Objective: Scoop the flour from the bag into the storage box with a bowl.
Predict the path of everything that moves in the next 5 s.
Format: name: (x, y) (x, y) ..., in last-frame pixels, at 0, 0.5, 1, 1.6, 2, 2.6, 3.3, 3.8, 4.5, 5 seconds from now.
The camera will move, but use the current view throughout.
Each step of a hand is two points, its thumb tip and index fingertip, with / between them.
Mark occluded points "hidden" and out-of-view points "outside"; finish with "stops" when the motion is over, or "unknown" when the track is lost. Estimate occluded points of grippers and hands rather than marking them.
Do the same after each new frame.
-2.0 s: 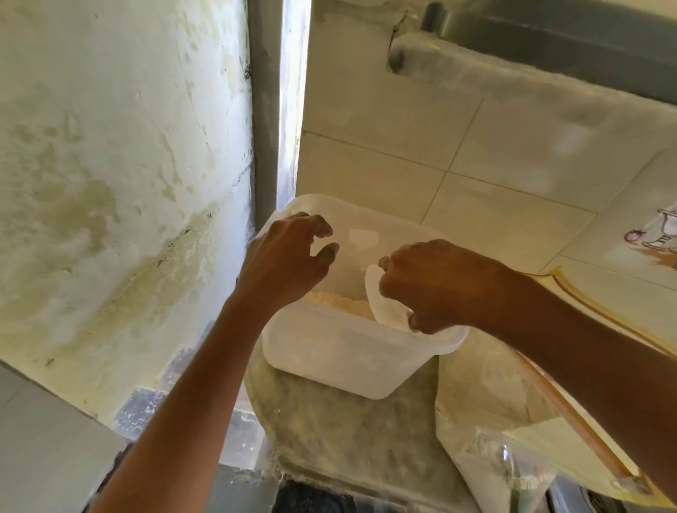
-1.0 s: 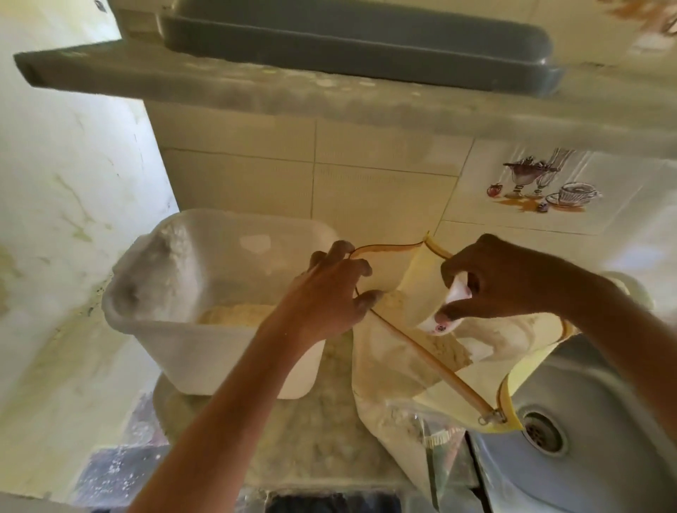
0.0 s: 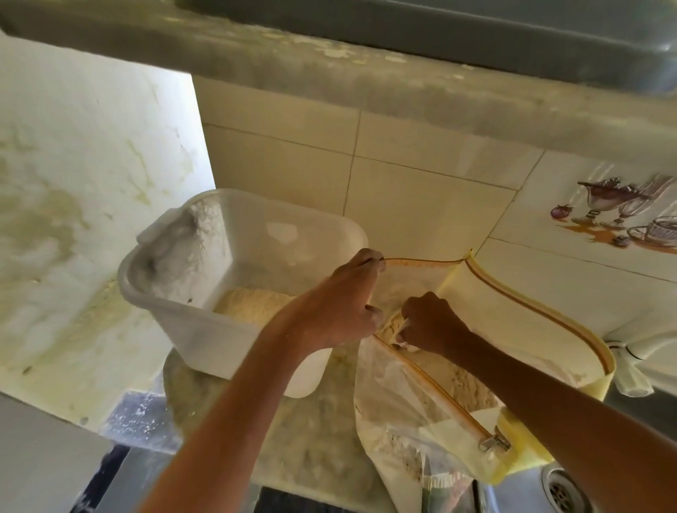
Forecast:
small white bowl with pink flowers: (400, 332) (395, 330) (427, 328) (404, 285) (280, 267) (290, 309) (291, 313) (281, 310) (342, 260) (452, 357)
clear flour bag with yellow zipper rim: (460, 386) (462, 387) (464, 396) (450, 376) (450, 376) (450, 376) (450, 376) (450, 376) (450, 376) (456, 400)
left hand: (371, 305)/(382, 261) (374, 306)/(384, 258) (377, 293)/(390, 261) (266, 250)/(280, 233) (221, 243)/(226, 230) (223, 240)/(220, 229) (230, 238)/(225, 228) (231, 237)/(227, 227) (263, 234)/(264, 226) (400, 313)/(398, 285)
right hand: (398, 335)/(409, 320) (393, 349)/(413, 331) (440, 359)/(455, 341) (423, 324)/(435, 291) (292, 301)/(304, 273) (296, 317)/(300, 306) (282, 324)/(302, 312) (270, 313)/(297, 305) (360, 283)/(379, 263) (452, 354)/(469, 338)

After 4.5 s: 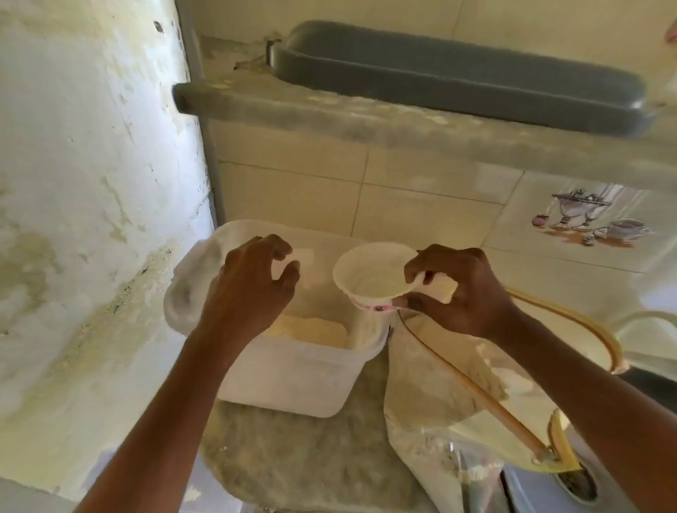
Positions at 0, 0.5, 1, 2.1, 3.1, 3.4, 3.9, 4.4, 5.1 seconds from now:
small white bowl with pink flowers: (377, 276) (475, 354) (412, 341) (419, 336) (404, 284) (322, 277) (319, 325) (321, 330) (423, 289)
clear flour bag with yellow zipper rim: (487, 397) (484, 394) (481, 379) (485, 384) (477, 385) stops
left hand: (298, 259)/(295, 252) (427, 320)/(417, 295) (401, 314)/(413, 269) (404, 312)/(414, 267) (267, 270)/(277, 250) (219, 275)/(230, 255) (219, 285)/(230, 255) (233, 273)/(230, 255) (352, 269)/(343, 247)
right hand: (398, 295)/(408, 276) (477, 351)/(485, 336) (413, 341)/(421, 326) (422, 342)/(436, 333) (430, 303)/(429, 282) (333, 287)/(341, 274) (317, 325)/(325, 311) (316, 330)/(324, 318) (448, 295)/(452, 287)

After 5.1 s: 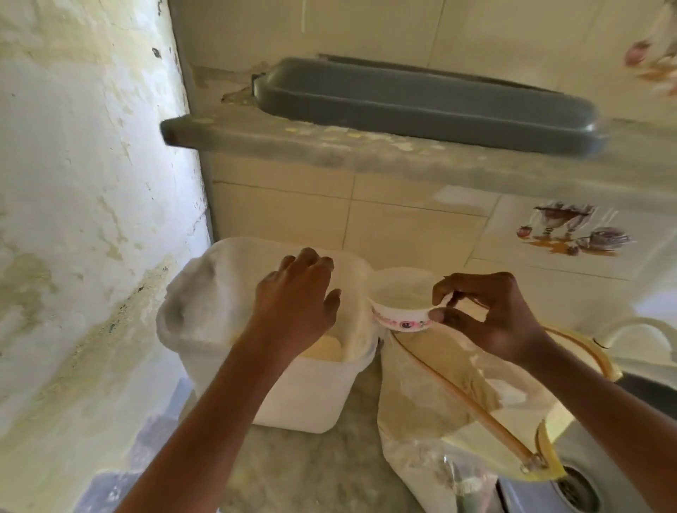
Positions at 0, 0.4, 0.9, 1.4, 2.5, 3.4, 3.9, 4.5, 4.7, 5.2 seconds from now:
small white bowl with pink flowers: (406, 301) (467, 361) (437, 362) (404, 356) (436, 344) (344, 299) (316, 331) (310, 342) stops
clear flour bag with yellow zipper rim: (478, 413) (479, 404) (471, 394) (470, 396) (467, 397) (461, 389) stops
left hand: (339, 283)/(330, 262) (410, 315)/(400, 293) (388, 325)/(392, 277) (382, 325)/(390, 279) (394, 301)/(395, 279) (257, 282)/(260, 265) (251, 281)/(247, 265) (257, 290)/(250, 279) (258, 289)/(253, 278) (263, 293)/(255, 281)
right hand: (430, 306)/(435, 298) (488, 363)/(487, 351) (443, 361)/(441, 353) (423, 372)/(418, 366) (463, 344)/(459, 339) (370, 300)/(367, 294) (324, 326)/(333, 324) (308, 337)/(316, 329) (311, 333)/(315, 323) (310, 332)/(314, 322)

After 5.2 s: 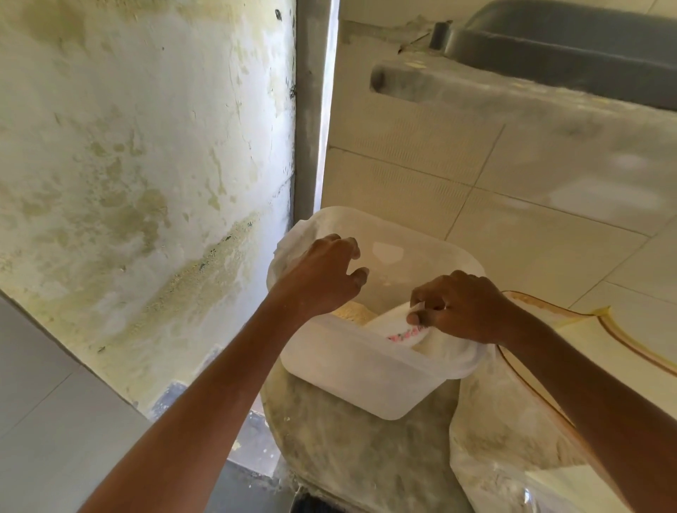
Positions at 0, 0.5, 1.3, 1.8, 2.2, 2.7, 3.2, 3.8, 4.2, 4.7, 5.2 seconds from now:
small white bowl with pink flowers: (398, 326) (405, 302) (599, 389) (512, 371) (506, 387) (497, 408) (516, 400) (577, 359) (520, 302) (381, 302) (387, 313)
clear flour bag with yellow zipper rim: (561, 423) (561, 423) (571, 445) (567, 429) (576, 439) (580, 437) (579, 436) (584, 440) stops
left hand: (367, 268)/(358, 255) (369, 256)/(363, 245) (521, 345)/(517, 323) (487, 340)/(514, 291) (490, 340)/(514, 290) (489, 340)/(512, 288) (493, 339)/(517, 291) (477, 294)/(495, 279) (375, 257)/(390, 248) (344, 245)/(351, 234) (356, 252)/(357, 236)
right hand: (405, 319)/(409, 311) (429, 315)/(432, 305) (621, 404)/(614, 385) (525, 376)/(515, 371) unknown

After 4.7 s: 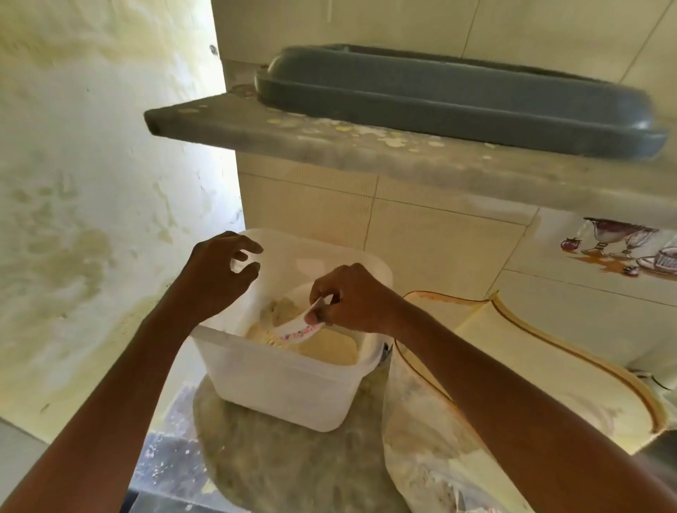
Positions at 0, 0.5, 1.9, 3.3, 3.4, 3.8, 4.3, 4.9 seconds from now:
small white bowl with pink flowers: (292, 316) (303, 326) (317, 342) (465, 357) (465, 378) (426, 365) (425, 396) (425, 409)
left hand: (255, 266)/(261, 255) (268, 271)/(270, 255) (266, 274)/(263, 261) (415, 313)/(405, 309) (416, 326)/(411, 313) (395, 334)/(415, 306) (395, 330)/(414, 297) (396, 331)/(414, 297)
right hand: (306, 317)/(314, 311) (317, 333)/(318, 327) (312, 346)/(325, 330) (486, 352)/(488, 337) (479, 378)/(477, 358) (450, 369)/(441, 361) (432, 400)/(425, 398) (428, 411)/(431, 414)

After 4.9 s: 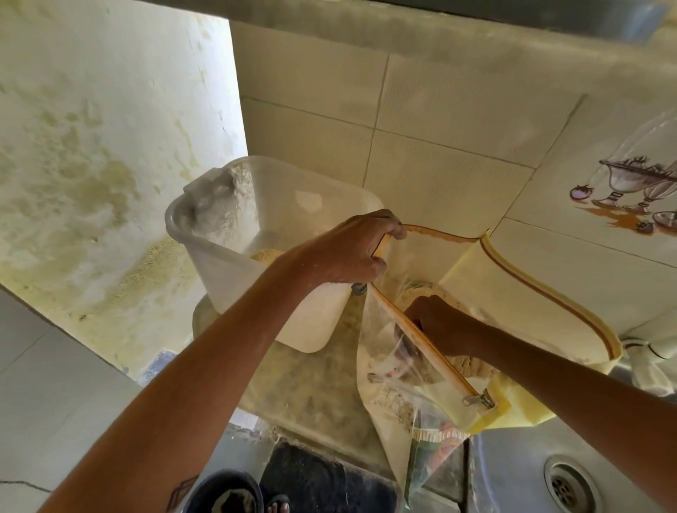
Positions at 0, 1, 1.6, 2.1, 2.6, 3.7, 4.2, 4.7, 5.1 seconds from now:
small white bowl with pink flowers: (400, 341) (432, 296) (342, 231) (298, 246) (297, 254) (299, 263) (301, 264) (304, 265) (312, 219)
left hand: (377, 262)/(400, 232) (384, 258)/(402, 232) (245, 185)/(250, 178) (237, 185)/(243, 175) (242, 188)/(246, 185) (240, 188)/(247, 190) (241, 189)/(245, 193) (239, 187)/(245, 193) (270, 182)/(279, 183)
right hand: (402, 342)/(404, 346) (446, 331)/(456, 310) (363, 258)/(378, 240) (298, 257)/(315, 243) (301, 268)/(315, 255) (295, 258)/(311, 252) (295, 260)/(310, 255) (296, 262)/(312, 254) (327, 246)/(341, 223)

